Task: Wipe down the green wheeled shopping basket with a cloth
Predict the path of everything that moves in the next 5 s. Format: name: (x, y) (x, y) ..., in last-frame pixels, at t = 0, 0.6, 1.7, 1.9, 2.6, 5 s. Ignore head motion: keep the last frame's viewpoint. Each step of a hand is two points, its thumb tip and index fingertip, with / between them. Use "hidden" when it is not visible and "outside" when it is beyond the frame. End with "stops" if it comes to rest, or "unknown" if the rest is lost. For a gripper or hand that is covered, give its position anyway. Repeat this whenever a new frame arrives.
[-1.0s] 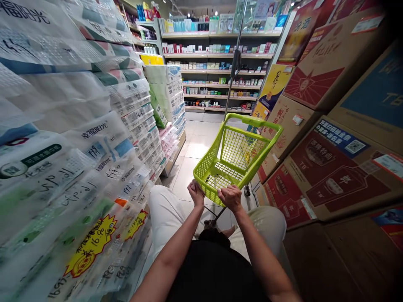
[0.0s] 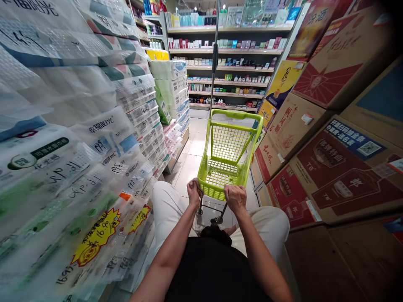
small pinkish cloth: (198, 186) (198, 175) (207, 172) (210, 175) (210, 159) (219, 190)
left hand: (196, 180)/(195, 184) (201, 177)/(197, 176) (209, 173)/(207, 170) (211, 175)/(208, 172) (216, 160)/(210, 160) (221, 189)/(221, 190)
right hand: (226, 185)/(226, 192) (227, 186)/(227, 193) (236, 186)/(236, 193) (229, 189)/(230, 197) (233, 192)/(234, 200) (235, 195)/(236, 204)

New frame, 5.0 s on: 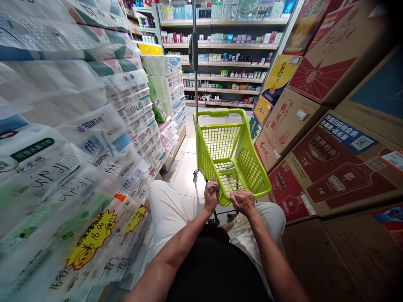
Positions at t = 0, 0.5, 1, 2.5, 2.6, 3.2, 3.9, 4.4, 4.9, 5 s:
green wheeled shopping basket: (228, 161) (229, 160) (228, 160) (212, 153) (210, 153) (213, 152) (215, 153) (215, 153) stops
small pinkish cloth: (215, 186) (215, 185) (214, 190) hidden hidden hidden (193, 158) (215, 170) (212, 163) (218, 167)
right hand: (231, 191)/(232, 200) (231, 191)/(233, 199) (231, 191)/(233, 200) (227, 180)/(227, 186) (228, 180)/(226, 186) (228, 180)/(229, 190) (229, 181)/(230, 190) (228, 185)/(227, 183) (232, 187)/(231, 188) (235, 185)/(234, 188)

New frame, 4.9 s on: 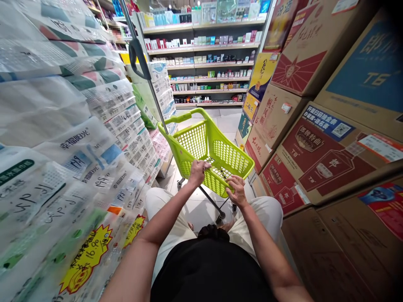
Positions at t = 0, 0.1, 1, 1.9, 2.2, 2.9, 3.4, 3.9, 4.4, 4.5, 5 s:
green wheeled shopping basket: (208, 153) (209, 152) (211, 151) (213, 151) (215, 152) (214, 154) (214, 154) (216, 155) (215, 153) stops
small pinkish cloth: (206, 165) (212, 169) (201, 155) (182, 142) (178, 140) (180, 152) (190, 159) (203, 162) (219, 172) (231, 178) (234, 182)
left hand: (201, 167)/(207, 163) (202, 168)/(209, 164) (195, 159)/(202, 157) (181, 146)/(184, 146) (180, 145)/(182, 144) (178, 156)/(179, 148) (185, 160)/(187, 153) (204, 169)/(206, 161) (222, 179)/(224, 170) (228, 182)/(231, 173) (235, 187)/(240, 181)
right hand: (227, 186)/(227, 187) (230, 185)/(229, 187) (229, 174)/(231, 176) (220, 172)/(221, 168) (220, 169)/(220, 164) (215, 173)/(216, 167) (216, 172)/(216, 167) (235, 170)/(231, 174) (249, 165)/(238, 173) (251, 164)/(238, 172) (264, 159)/(238, 165)

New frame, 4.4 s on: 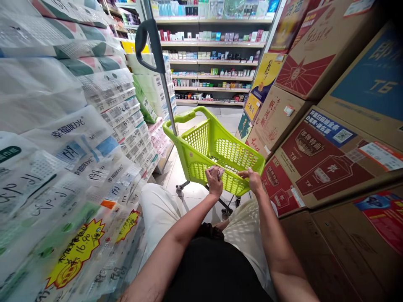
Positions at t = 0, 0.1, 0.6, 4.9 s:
green wheeled shopping basket: (215, 153) (214, 153) (213, 151) (220, 163)
small pinkish cloth: (217, 172) (229, 179) (231, 183) hidden
left hand: (219, 179)/(222, 170) (226, 183)/(229, 174) (232, 188)/(238, 183) unknown
right hand: (248, 167)/(236, 175) (250, 166)/(236, 173) (263, 162)/(237, 166) (221, 168)/(224, 172)

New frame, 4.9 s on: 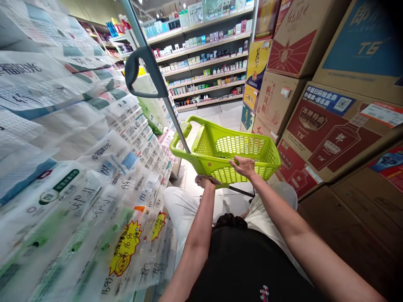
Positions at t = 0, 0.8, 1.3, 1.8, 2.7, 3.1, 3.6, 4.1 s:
green wheeled shopping basket: (228, 156) (228, 156) (229, 157) (232, 156) (236, 154) (231, 156) (226, 153) (227, 154)
small pinkish cloth: hidden (181, 165) (183, 151) (191, 155) (207, 163) (198, 147) (197, 139) (207, 125)
right hand: (229, 160)/(234, 163) (230, 162)/(236, 166) (231, 162)/(237, 165) (234, 161)/(239, 164) (227, 160)/(225, 162) (220, 165)/(221, 164) (217, 164)/(219, 165) (215, 164)/(217, 167)

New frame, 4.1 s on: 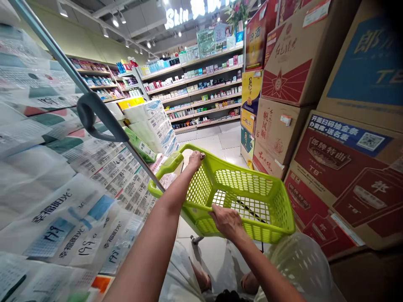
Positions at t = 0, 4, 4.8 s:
green wheeled shopping basket: (227, 197) (232, 189) (231, 187)
right hand: (211, 211)/(214, 214) (211, 203)/(211, 205) (211, 203)/(213, 204)

